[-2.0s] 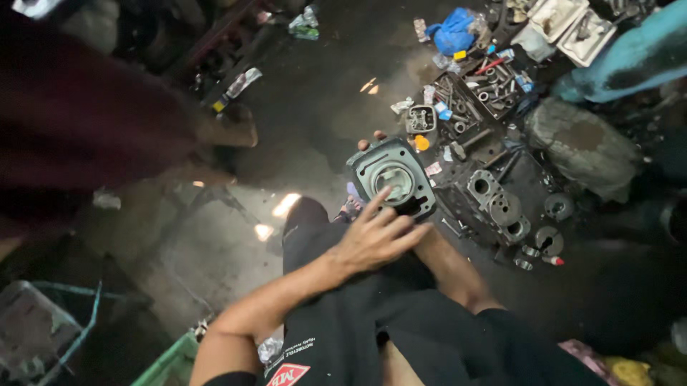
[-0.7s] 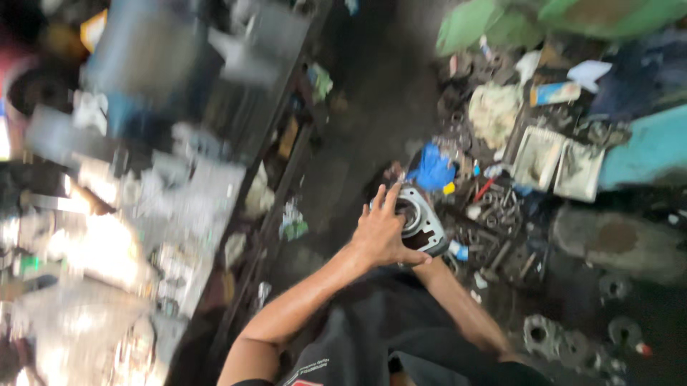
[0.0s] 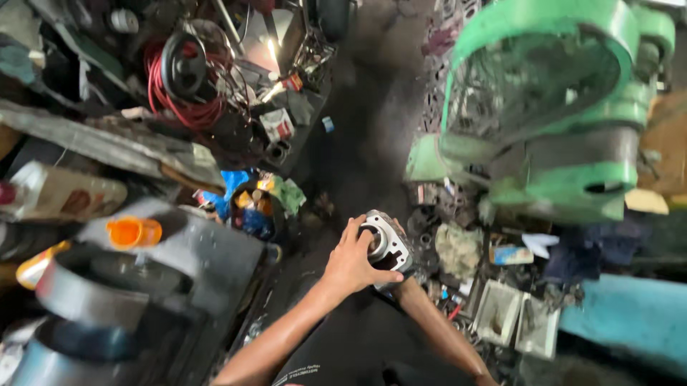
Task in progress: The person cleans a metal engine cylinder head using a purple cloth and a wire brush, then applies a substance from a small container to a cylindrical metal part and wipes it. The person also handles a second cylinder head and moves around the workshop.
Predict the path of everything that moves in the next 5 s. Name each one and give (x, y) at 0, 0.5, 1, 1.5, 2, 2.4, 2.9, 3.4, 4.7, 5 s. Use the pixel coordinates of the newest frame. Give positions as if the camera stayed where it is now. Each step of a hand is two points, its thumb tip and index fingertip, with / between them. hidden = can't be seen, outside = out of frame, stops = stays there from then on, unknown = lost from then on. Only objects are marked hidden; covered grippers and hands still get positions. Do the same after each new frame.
finned metal engine cylinder: (383, 244) (354, 81) outside outside outside outside outside outside outside outside
left hand: (399, 281)/(372, 231) (347, 69)/(336, 57) outside outside outside outside outside outside outside (335, 6)/(339, 33)
right hand: (397, 219)/(376, 212) (371, 75)/(352, 72) outside outside outside outside outside outside outside outside

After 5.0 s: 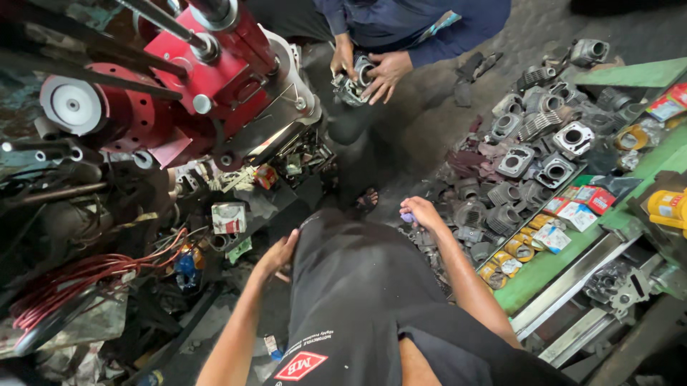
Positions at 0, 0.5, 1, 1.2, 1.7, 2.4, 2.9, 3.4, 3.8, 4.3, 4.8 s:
finned metal engine cylinder: (355, 81) (355, 81) (355, 81) (355, 81) (355, 81) (355, 81) (355, 81) (388, 140) (368, 182) (336, 269) (220, 308)
purple cloth: (408, 217) (442, 271) (454, 270) (456, 273) (451, 268) (452, 264) (426, 221) (412, 219) (405, 210) hidden hidden
left hand: (297, 231)/(298, 240) (287, 280)/(325, 303) (299, 267)/(328, 283) (299, 262)/(325, 274) (301, 263)/(321, 267) (305, 270)/(295, 284) (357, 158)/(390, 145) (387, 167)/(376, 136) (370, 207)/(376, 172) (345, 305)/(369, 295) outside/(165, 373)
right hand: (405, 199)/(401, 204) (416, 253)/(421, 278) (453, 329)/(439, 316) (443, 326)/(434, 313) (437, 323)/(424, 310) (445, 314)/(435, 303) (408, 226)/(408, 223) (412, 201)/(408, 199) (407, 179)/(389, 197) (327, 226)/(321, 246) (204, 266)/(195, 280)

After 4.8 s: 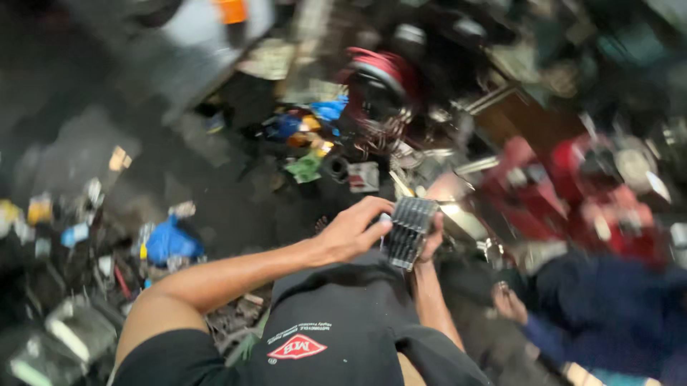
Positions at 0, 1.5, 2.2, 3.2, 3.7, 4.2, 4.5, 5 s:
finned metal engine cylinder: (408, 232) (220, 193) (265, 169) (328, 186) (350, 197) (350, 199) (348, 198) (364, 209)
purple cloth: hidden (488, 311) hidden (330, 221) (406, 321) (400, 300) (442, 301) (456, 298)
small orange container: hidden (542, 315) (489, 273) (246, 214) (264, 212) (265, 208) (264, 207) (284, 217)
left hand: (390, 229)/(394, 209) (221, 210)/(198, 189) (264, 188)/(250, 162) (302, 202)/(313, 170) (315, 207)/(330, 177) (313, 205)/(329, 175) (310, 203)/(326, 172) (321, 214)/(339, 185)
right hand: (442, 213)/(413, 198) (494, 298)/(509, 307) (471, 268)/(507, 276) (326, 220)/(329, 210) (421, 282)/(419, 280) (419, 273)/(420, 268) (477, 288)/(479, 281) (470, 282)/(492, 272)

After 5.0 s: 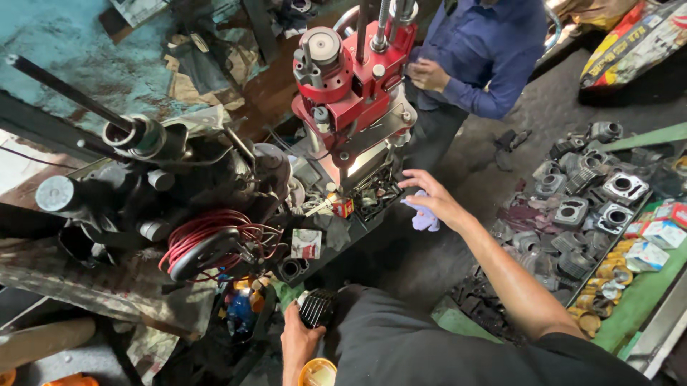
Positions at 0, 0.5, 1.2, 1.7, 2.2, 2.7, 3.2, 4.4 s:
finned metal engine cylinder: (316, 309) (341, 296) (349, 289) (352, 290) (338, 302) (279, 379) outside outside
purple cloth: (424, 214) (437, 218) (452, 222) (476, 198) hidden hidden hidden hidden
small orange container: (318, 374) (343, 362) (347, 354) (349, 357) (343, 371) outside outside outside
small orange container: (424, 38) (424, 38) (424, 38) (424, 38) (449, 148) outside outside outside
left hand: (323, 327)/(297, 300) (347, 316)/(324, 285) (353, 311)/(334, 279) (355, 314)/(335, 279) (342, 324)/(319, 294) outside/(266, 382) outside outside
right hand: (410, 200)/(404, 173) (420, 201)/(414, 184) (434, 199)/(431, 181) (456, 169)/(478, 144) (438, 158)/(455, 136) outside/(264, 358) outside outside

